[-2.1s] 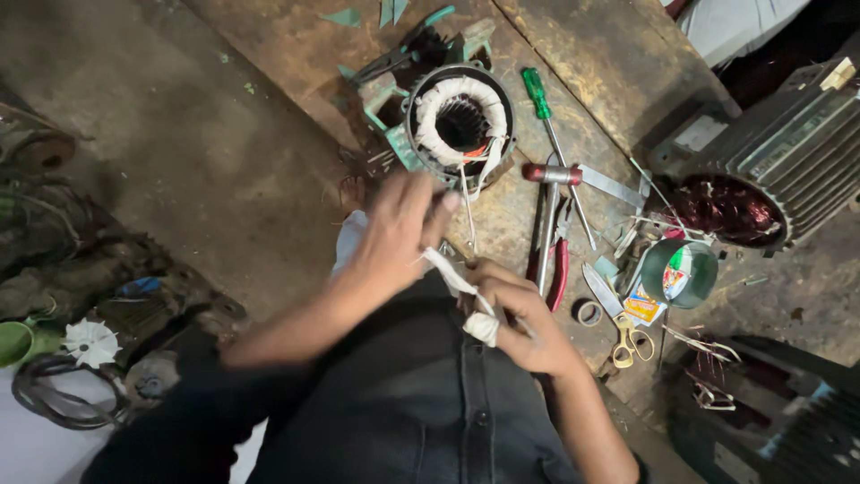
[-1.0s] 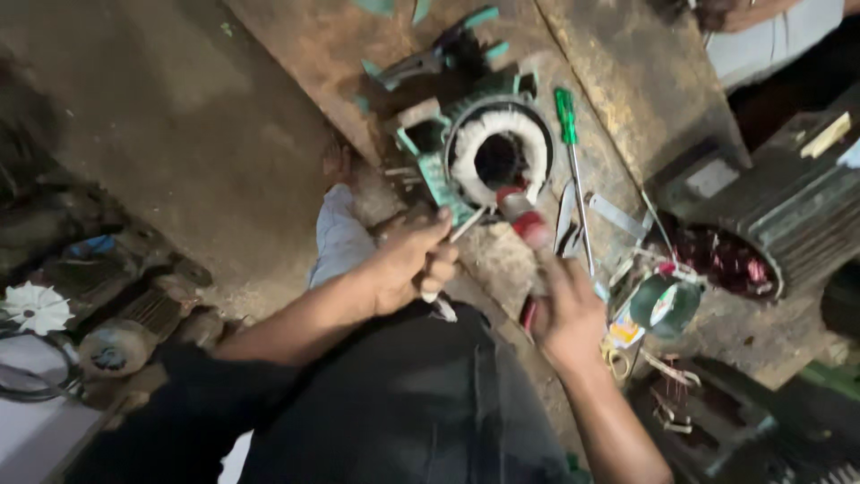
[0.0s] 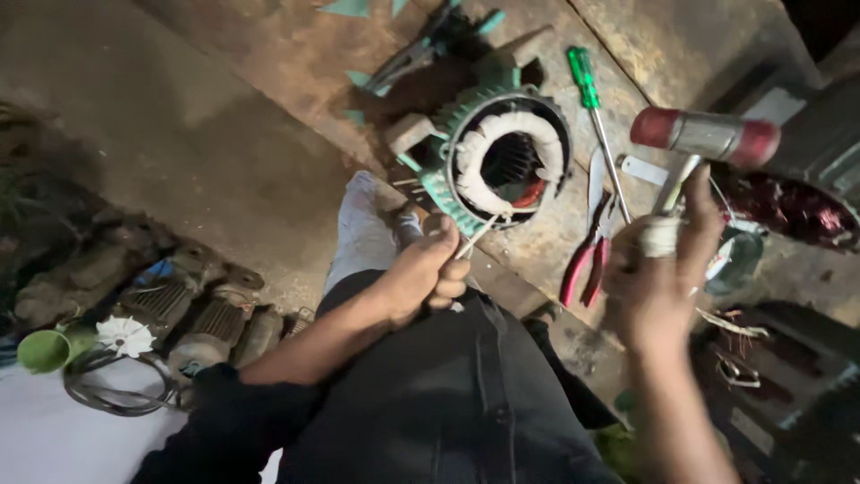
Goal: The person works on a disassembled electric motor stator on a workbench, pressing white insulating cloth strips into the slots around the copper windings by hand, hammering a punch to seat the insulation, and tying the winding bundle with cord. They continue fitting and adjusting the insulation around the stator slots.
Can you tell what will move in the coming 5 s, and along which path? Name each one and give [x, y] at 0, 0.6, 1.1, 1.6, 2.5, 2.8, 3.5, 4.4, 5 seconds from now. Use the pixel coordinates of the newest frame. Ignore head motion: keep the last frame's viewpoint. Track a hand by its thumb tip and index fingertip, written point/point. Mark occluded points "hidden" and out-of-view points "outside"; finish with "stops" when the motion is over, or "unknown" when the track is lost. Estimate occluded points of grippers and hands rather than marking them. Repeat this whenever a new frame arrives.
red-faced mallet with metal handle: [691, 161] [568, 173] [659, 150] [651, 154] [631, 171] stops
green motor stator with white-wrapped windings: [504, 159] [504, 159] [504, 159] [497, 142] stops
white cloth binding tape: [472, 241] [462, 245] [460, 238] [408, 199] [497, 247] [478, 282] [470, 264] [469, 272] [464, 274]
left hand: [454, 221]/[453, 256] [439, 225]/[439, 261] [438, 217]/[437, 251] [422, 160]/[407, 206] [418, 265]/[428, 247] [462, 275]/[476, 261] [439, 231]/[467, 211] [444, 236]/[470, 225] [436, 233]/[459, 223]
right hand: [621, 242]/[608, 215] [566, 256]/[574, 186] [637, 222]/[672, 163] [637, 207]/[657, 159] [494, 287]/[483, 268] [482, 321]/[476, 306] [478, 257]/[484, 241] [475, 256]/[485, 243] [481, 245]/[488, 225]

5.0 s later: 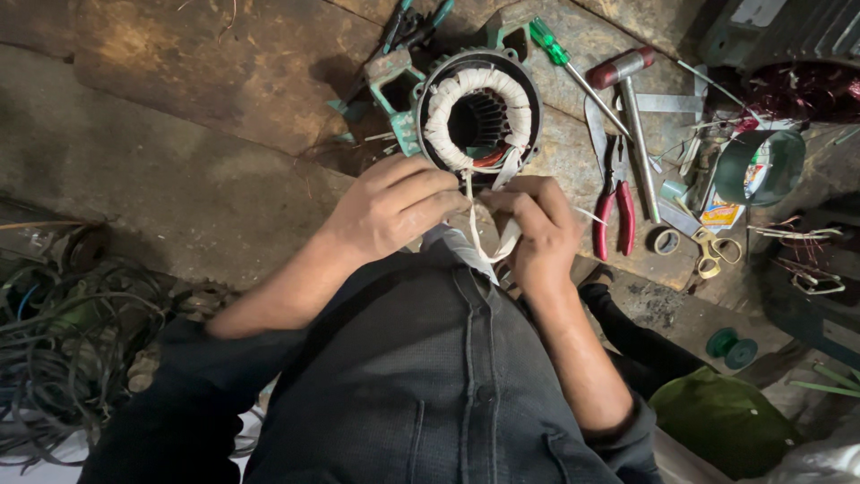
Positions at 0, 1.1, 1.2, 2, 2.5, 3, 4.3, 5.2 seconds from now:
white cloth binding tape: [481, 245] [475, 246] [476, 246] [480, 232] [483, 234] [503, 186] [479, 191] [411, 143]
left hand: [444, 213]/[461, 197] [452, 215]/[467, 199] [452, 213]/[462, 196] [451, 206]/[467, 183] [441, 209]/[457, 191] [461, 184]/[464, 155] [473, 171]/[478, 156] [477, 148]/[486, 121]
right hand: [492, 214]/[492, 193] [488, 223]/[497, 209] [490, 221]/[497, 204] [489, 214]/[485, 198] [474, 211]/[476, 202] [512, 191]/[523, 167] [854, 197]/outside [386, 100]/[349, 61]

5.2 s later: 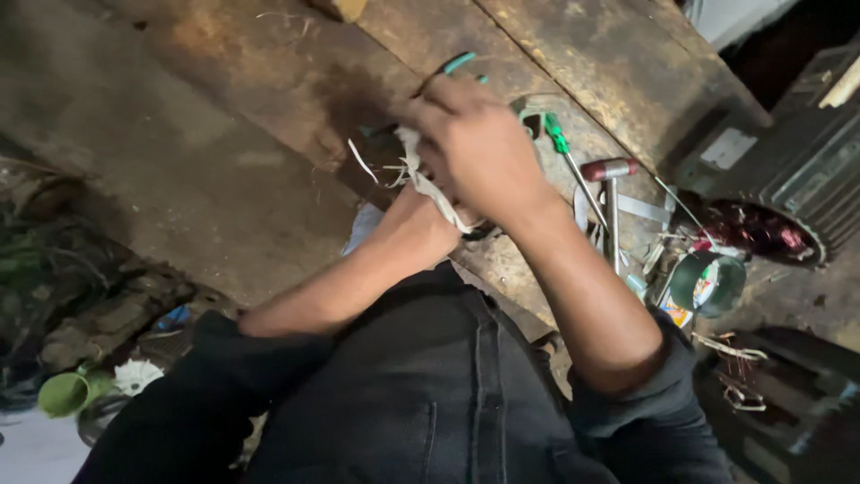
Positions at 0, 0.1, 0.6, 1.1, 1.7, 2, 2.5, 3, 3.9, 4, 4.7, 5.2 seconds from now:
white cloth binding tape: [427, 186] [372, 162] [429, 196] [522, 205] [528, 226] [513, 218] [546, 203] [546, 198] [500, 224] [496, 232] [512, 218] [510, 218]
left hand: [480, 205]/[492, 185] [467, 204]/[492, 172] [475, 207]/[497, 191] [478, 217]/[492, 205] [478, 225]/[490, 206] [482, 222]/[479, 233] [483, 210]/[486, 208] [476, 218]/[475, 215] [487, 231]/[486, 217] [479, 230]/[492, 216] [498, 212]/[482, 195] [499, 211]/[476, 197]
right hand: [418, 145]/[398, 107] [386, 162]/[361, 135] [489, 167]/[491, 75] [543, 216]/[548, 193] [551, 278]/[548, 240] [576, 232]/[558, 198] [553, 230]/[540, 193] [557, 230]/[537, 197] [493, 195]/[480, 180] [482, 201]/[482, 193] [500, 258]/[512, 243] [496, 251]/[510, 245]

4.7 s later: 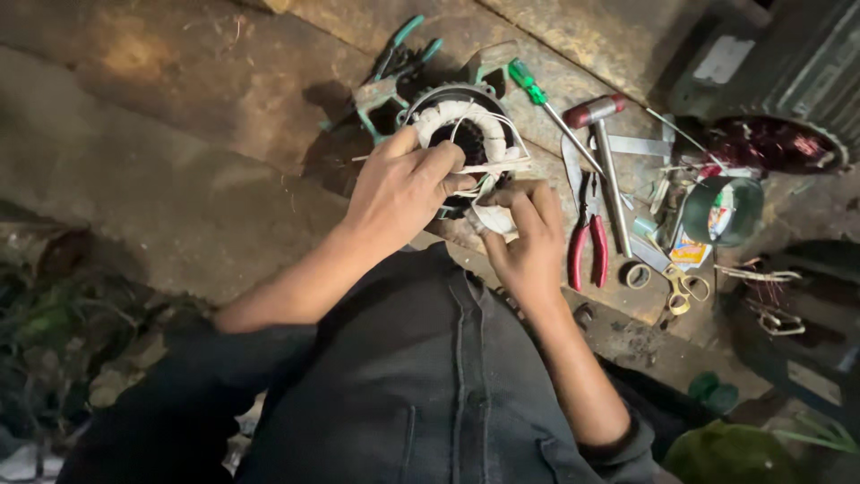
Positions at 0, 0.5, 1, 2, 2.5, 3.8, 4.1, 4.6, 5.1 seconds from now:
white cloth binding tape: [490, 181] [487, 182] [464, 213] [459, 225] [460, 240] [494, 238] [472, 257] [474, 254] [468, 258]
left hand: [472, 178]/[451, 163] [474, 177]/[446, 167] [471, 181]/[458, 145] [468, 193]/[455, 177] [456, 196]/[463, 169] [478, 271]/[495, 256] [456, 238]/[465, 213] [448, 232]/[464, 212] [457, 241]/[465, 216]
right hand: [488, 226]/[497, 208] [481, 219]/[493, 210] [520, 288]/[530, 269] [460, 252]/[452, 252] [444, 300]/[445, 298] [499, 245]/[491, 220] stops

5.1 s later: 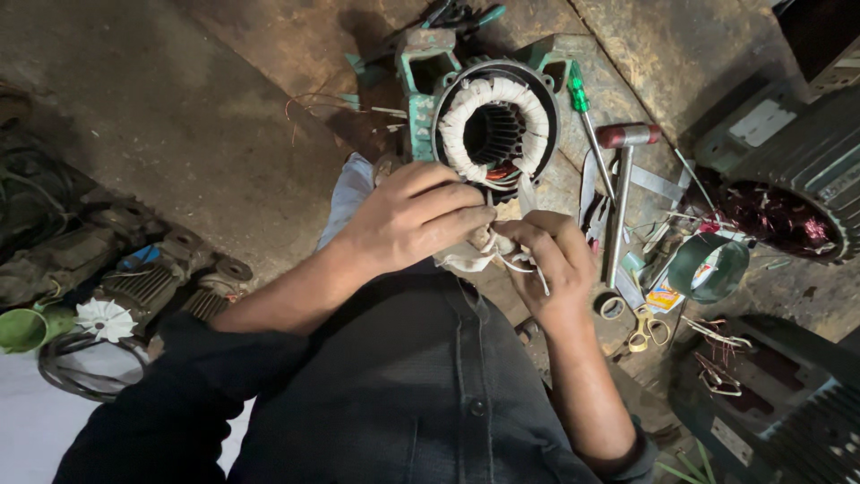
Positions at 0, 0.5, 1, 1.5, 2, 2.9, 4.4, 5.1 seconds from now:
white cloth binding tape: [473, 255] [473, 261] [475, 253] [483, 245] [492, 219] [527, 207] [523, 173] [521, 175]
left hand: [468, 235]/[486, 212] [459, 227]/[479, 210] [456, 226]/[474, 213] [468, 233]/[482, 216] [482, 214]/[493, 184] [486, 166]/[499, 148] [486, 181]/[488, 192] [495, 182]/[489, 195]
right hand: [500, 246]/[507, 224] [496, 250]/[498, 229] [505, 245]/[503, 228] [509, 247]/[500, 227] [538, 202]/[541, 192] [697, 260]/[688, 250] [560, 186]/[536, 139] [552, 175]/[524, 135]

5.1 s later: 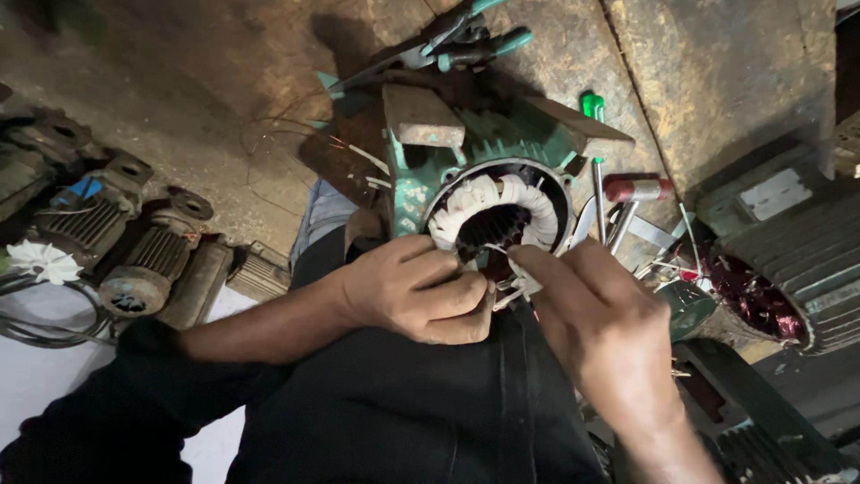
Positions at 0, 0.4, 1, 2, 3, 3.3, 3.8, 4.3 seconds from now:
red-faced mallet with metal handle: [632, 206] [632, 206] [632, 206] [632, 206] [632, 206] [632, 206] [632, 206] [656, 217]
white cloth binding tape: [513, 288] [509, 291] [512, 268] [508, 273] [503, 308] [476, 297] [521, 290] [466, 285]
left hand: [482, 286]/[473, 306] [490, 290]/[496, 295] [505, 268]/[486, 264] [500, 264]/[477, 251] [510, 297]/[486, 279] [491, 317]/[460, 288] [465, 297]/[479, 283] [447, 301]/[446, 290]
right hand: [547, 288]/[525, 245] [491, 241]/[495, 237] [493, 283]/[514, 281] [495, 290]/[478, 270] [504, 289]/[492, 305] [460, 326]/[446, 313] [539, 295]/[596, 254] [643, 316]/[674, 282]

